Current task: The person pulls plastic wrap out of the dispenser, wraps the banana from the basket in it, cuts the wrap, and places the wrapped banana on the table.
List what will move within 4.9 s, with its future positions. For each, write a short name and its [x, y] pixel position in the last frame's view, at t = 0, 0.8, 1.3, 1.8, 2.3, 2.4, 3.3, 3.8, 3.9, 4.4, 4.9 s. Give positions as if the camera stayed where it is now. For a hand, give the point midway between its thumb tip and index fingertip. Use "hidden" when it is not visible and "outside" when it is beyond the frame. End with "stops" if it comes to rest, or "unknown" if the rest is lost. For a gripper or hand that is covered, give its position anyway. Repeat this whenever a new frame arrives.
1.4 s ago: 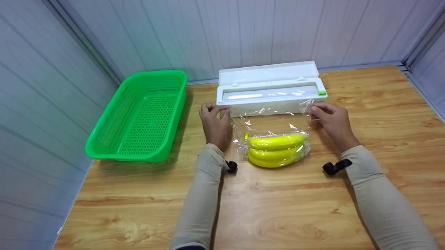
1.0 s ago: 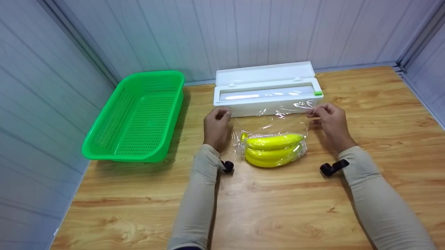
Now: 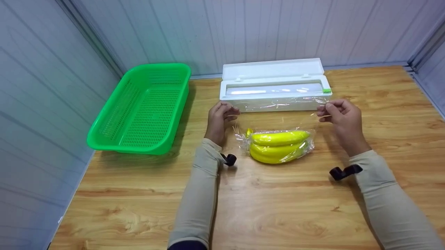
clear plastic wrap sheet: [277, 122] [277, 123] [275, 125] [272, 128] [270, 128] [270, 128] [274, 131] [282, 134] [282, 134] [284, 138] [282, 139]
left hand: [228, 105] [228, 105] [227, 107] [227, 105] [225, 102] [227, 101] [290, 140] [286, 138] stops
right hand: [323, 103] [323, 108] [318, 111] [311, 115] [306, 119] [305, 120] [305, 119] [299, 129] [297, 132] [292, 136] [288, 137]

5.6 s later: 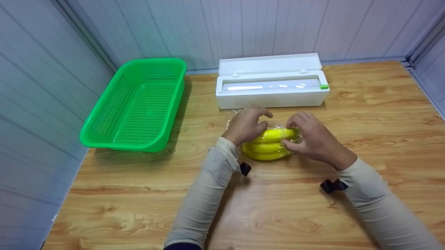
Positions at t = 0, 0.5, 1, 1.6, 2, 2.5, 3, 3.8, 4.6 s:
yellow banana bunch: [271, 143] [271, 143] [274, 138] [280, 135] [282, 132] [280, 131] stops
clear plastic wrap sheet: [273, 134] [272, 133] [275, 132] [280, 130] [284, 128] [279, 127] [274, 126] stops
left hand: [268, 119] [267, 118] [273, 111] [280, 124] [280, 124] [271, 113] [253, 110] [249, 105] [252, 117]
right hand: [284, 134] [283, 135] [287, 129] [292, 126] [288, 122] [291, 124] [291, 125] [293, 124] [294, 122]

